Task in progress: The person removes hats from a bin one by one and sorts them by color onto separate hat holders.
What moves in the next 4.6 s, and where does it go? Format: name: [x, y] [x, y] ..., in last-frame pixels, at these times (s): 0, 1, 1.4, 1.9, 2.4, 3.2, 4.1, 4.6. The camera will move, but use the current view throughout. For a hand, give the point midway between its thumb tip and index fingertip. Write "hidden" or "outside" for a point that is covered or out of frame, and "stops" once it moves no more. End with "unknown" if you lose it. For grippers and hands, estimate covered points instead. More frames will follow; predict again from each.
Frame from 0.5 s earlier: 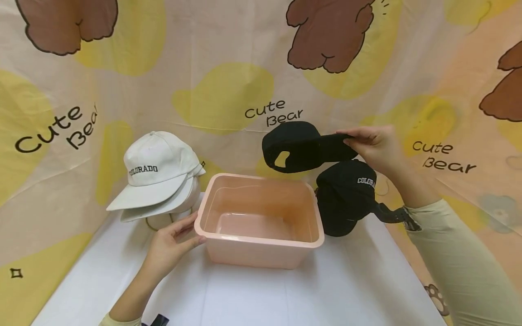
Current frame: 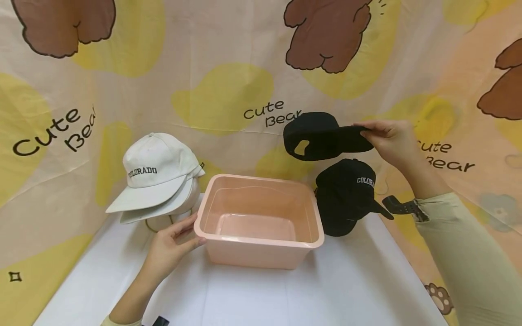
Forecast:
plain black baseball cap: [320, 136] [348, 144] [352, 151] [352, 157] [352, 164] [352, 171] [352, 179] [352, 180]
right hand: [355, 129] [377, 141] [381, 152] [385, 162] [384, 177] [382, 194] [380, 210] [381, 210]

